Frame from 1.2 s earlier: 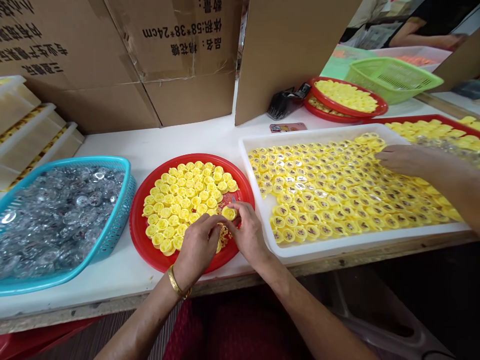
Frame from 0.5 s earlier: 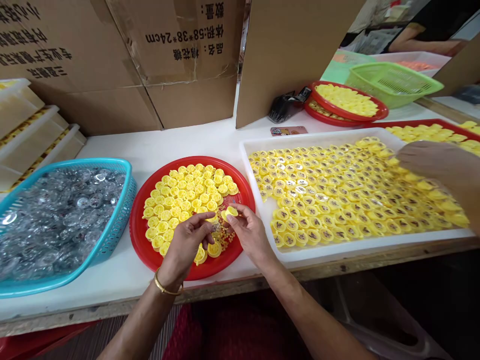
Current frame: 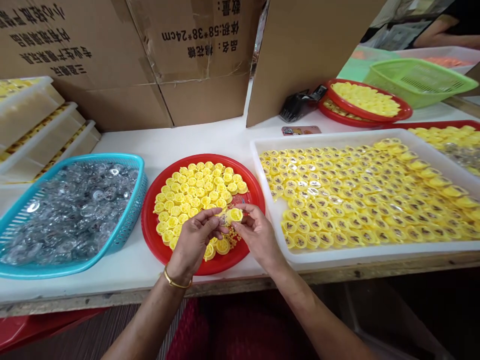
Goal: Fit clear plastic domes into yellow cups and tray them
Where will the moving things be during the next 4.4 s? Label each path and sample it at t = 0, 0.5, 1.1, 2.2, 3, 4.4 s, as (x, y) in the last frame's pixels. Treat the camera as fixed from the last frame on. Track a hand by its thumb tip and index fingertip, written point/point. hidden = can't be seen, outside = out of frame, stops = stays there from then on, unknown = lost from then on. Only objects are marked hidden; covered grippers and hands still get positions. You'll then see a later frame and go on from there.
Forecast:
clear plastic dome: (223, 218) (221, 216) (218, 216) (227, 220) (230, 215) (234, 215)
left hand: (222, 218)/(222, 211) (219, 217)/(215, 210) (210, 214)/(213, 210) (227, 220)/(221, 219) (230, 218)/(223, 223) (229, 217)/(234, 216)

